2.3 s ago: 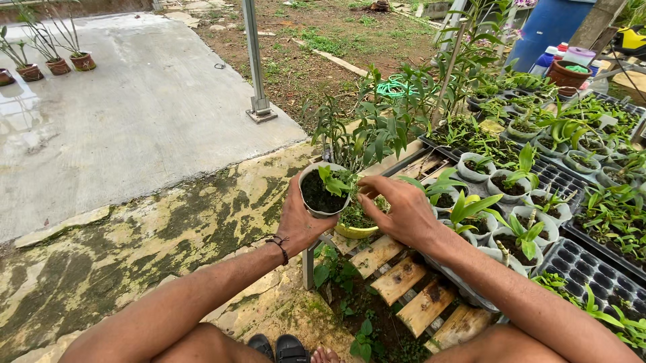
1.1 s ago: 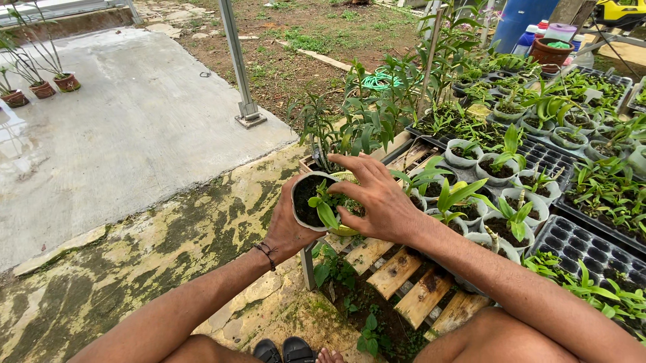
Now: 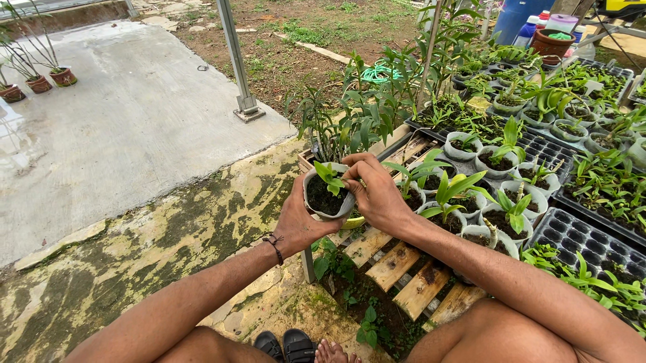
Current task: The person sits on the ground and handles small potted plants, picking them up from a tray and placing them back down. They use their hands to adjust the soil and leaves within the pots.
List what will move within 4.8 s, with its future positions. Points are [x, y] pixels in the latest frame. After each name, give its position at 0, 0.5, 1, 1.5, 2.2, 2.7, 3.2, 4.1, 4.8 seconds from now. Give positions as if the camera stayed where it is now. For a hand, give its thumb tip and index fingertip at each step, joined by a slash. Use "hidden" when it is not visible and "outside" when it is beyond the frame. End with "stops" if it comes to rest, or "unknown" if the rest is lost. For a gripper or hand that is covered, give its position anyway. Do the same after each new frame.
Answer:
translucent plastic pot with orchid seedling: [328, 192] [325, 191] [315, 192] [286, 200] [273, 186] [266, 183] [274, 192] [284, 189] [315, 196]
left hand: [345, 218]/[320, 171] [342, 217]/[314, 171] [328, 212]/[297, 165] [301, 232]/[263, 178] [288, 216]/[247, 167] [281, 216]/[239, 165] [291, 226]/[249, 171] [299, 224]/[264, 165] [330, 226]/[301, 172]
right hand: [344, 180]/[347, 182] [344, 176]/[348, 181] [332, 180]/[335, 181] [309, 191]/[312, 184] [293, 175]/[294, 170] [290, 168]/[293, 162] [301, 170]/[306, 167] [321, 160]/[322, 153] [337, 182]/[342, 185]

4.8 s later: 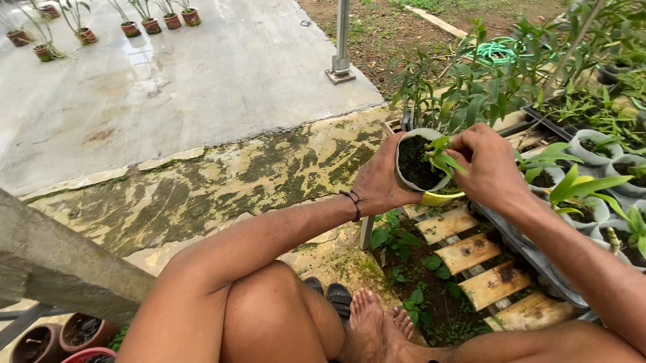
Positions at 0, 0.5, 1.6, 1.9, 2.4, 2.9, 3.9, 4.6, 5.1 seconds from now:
translucent plastic pot with orchid seedling: [423, 161] [425, 163] [426, 166] [426, 165] [422, 162] [411, 154] [418, 151] [413, 153] [420, 149]
left hand: [432, 195]/[414, 134] [433, 191]/[417, 139] [424, 192]/[425, 139] [424, 190]/[424, 139] [426, 187]/[419, 136] [421, 180]/[402, 135] [429, 177]/[407, 130] [423, 178]/[409, 127] [433, 179]/[412, 130]
right hand: [446, 154]/[451, 158] [469, 142]/[471, 150] [450, 174]/[443, 164] [445, 170]/[444, 164] [438, 163]/[447, 158] [456, 128]/[452, 133] [441, 151]/[440, 153] [434, 142]/[435, 138] [445, 134]/[445, 136]

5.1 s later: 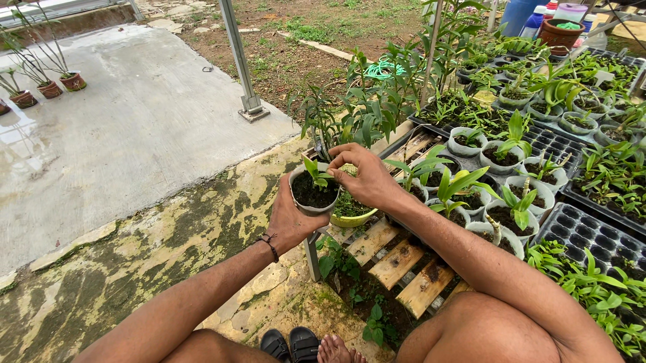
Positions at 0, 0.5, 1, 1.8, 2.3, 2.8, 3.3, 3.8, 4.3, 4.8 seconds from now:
left hand: [331, 214]/[303, 172] [330, 214]/[301, 174] [332, 217]/[307, 170] [321, 211]/[292, 174] [327, 214]/[301, 171] [328, 216]/[303, 172] [329, 217]/[307, 173] [328, 215]/[304, 171] [329, 216]/[306, 172] [317, 219]/[302, 174]
right hand: [330, 170]/[331, 172] [328, 178]/[331, 179] [332, 182]/[337, 184] [342, 172]/[333, 174] [338, 182]/[334, 181] [343, 182]/[335, 183] [343, 194]/[344, 188] [339, 180]/[345, 180] [340, 185]/[342, 187] [335, 151]/[331, 149]

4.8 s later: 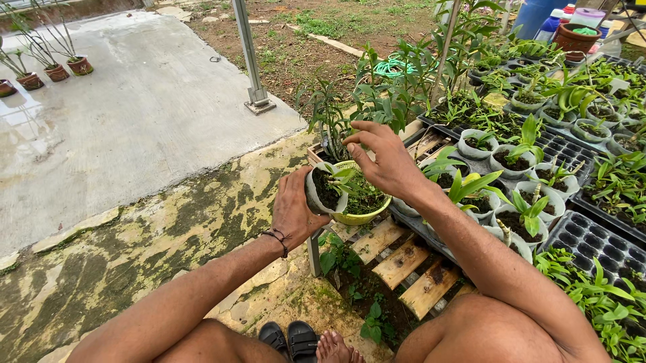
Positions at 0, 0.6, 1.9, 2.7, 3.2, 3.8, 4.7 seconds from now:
left hand: [326, 214]/[313, 168] [330, 220]/[324, 171] [330, 207]/[300, 164] [334, 203]/[305, 159] [330, 200]/[299, 159] [331, 199]/[301, 158] [336, 206]/[312, 159]
right hand: [350, 145]/[345, 143] [334, 177]/[338, 175] [357, 159]/[354, 149] [339, 171]/[345, 172] [344, 169]/[343, 166] [345, 171]/[348, 174] [344, 189]/[350, 178]

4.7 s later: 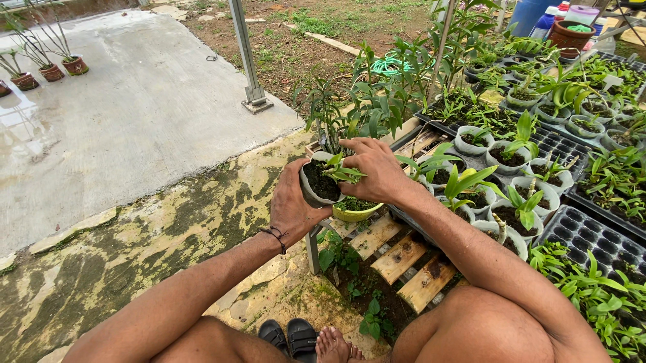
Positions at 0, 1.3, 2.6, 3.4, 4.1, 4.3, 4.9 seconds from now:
translucent plastic pot with orchid seedling: [321, 180] [316, 181] [321, 191] [335, 200] [334, 198] [335, 197] [317, 191]
left hand: [333, 203]/[309, 156] [328, 202]/[303, 161] [317, 212]/[314, 166] [323, 222]/[331, 175] [328, 224]/[328, 175] [327, 223]/[328, 175] [320, 217]/[305, 171]
right hand: [341, 186]/[347, 175] [345, 163]/[347, 165] [349, 148]/[353, 151] [336, 184]/[340, 182] [335, 183]/[341, 178] [338, 189]/[340, 181] [356, 141]/[362, 143]

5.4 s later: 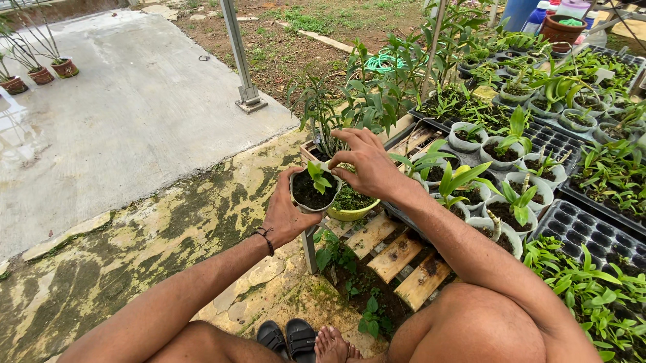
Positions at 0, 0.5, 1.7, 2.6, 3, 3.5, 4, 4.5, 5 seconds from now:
translucent plastic pot with orchid seedling: [314, 188] [319, 188] [301, 181] [318, 172] [325, 174] [328, 180] [311, 178] [330, 158] [431, 94]
left hand: [321, 210]/[303, 167] [323, 212]/[308, 166] [314, 204]/[281, 164] [327, 197]/[294, 144] [333, 203]/[306, 143] [338, 206]/[311, 147] [326, 199]/[289, 152] [345, 186]/[309, 133] [368, 202]/[359, 145]
right hand: [332, 170]/[331, 167] [337, 173]/[339, 170] [352, 160]/[348, 159] [349, 184]/[335, 146] [356, 157]/[342, 156] [351, 165]/[346, 164] [356, 163]/[352, 155] [346, 179]/[348, 164] [445, 117]/[463, 102]

